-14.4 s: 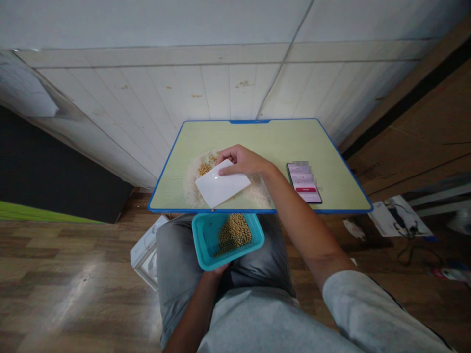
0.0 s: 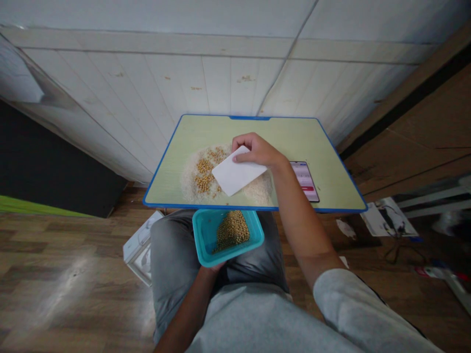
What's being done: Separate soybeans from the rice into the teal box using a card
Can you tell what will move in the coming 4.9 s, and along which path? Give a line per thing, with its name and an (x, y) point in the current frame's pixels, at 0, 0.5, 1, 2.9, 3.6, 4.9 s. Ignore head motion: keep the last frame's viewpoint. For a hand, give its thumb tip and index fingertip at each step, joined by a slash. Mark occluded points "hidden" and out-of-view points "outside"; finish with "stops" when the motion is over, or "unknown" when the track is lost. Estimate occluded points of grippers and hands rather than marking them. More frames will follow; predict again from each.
white card: (238, 172) (233, 174) (245, 182) (232, 200) (245, 186) (230, 189)
right hand: (233, 162)/(235, 156) (227, 165)/(231, 158) (255, 174)/(258, 177) (240, 195)/(242, 202) (253, 182)/(255, 187) (239, 185)/(240, 189)

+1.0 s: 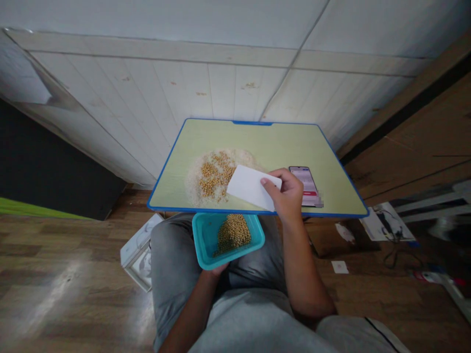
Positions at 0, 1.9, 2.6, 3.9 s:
white card: (253, 187) (241, 205) (253, 191) (239, 194)
right hand: (263, 180)/(266, 182) (248, 201)/(250, 207) (261, 188)/(262, 192) (247, 190)/(248, 194)

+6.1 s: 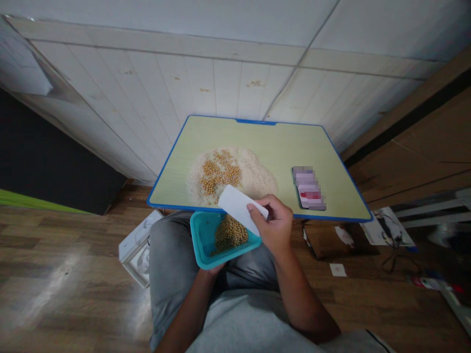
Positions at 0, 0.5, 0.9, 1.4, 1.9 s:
white card: (242, 209) (253, 197) (245, 196) (242, 197) (243, 191)
right hand: (250, 204)/(252, 211) (262, 194)/(264, 199) (254, 192)/(255, 197) (250, 195)/(252, 198) (252, 189)/(256, 193)

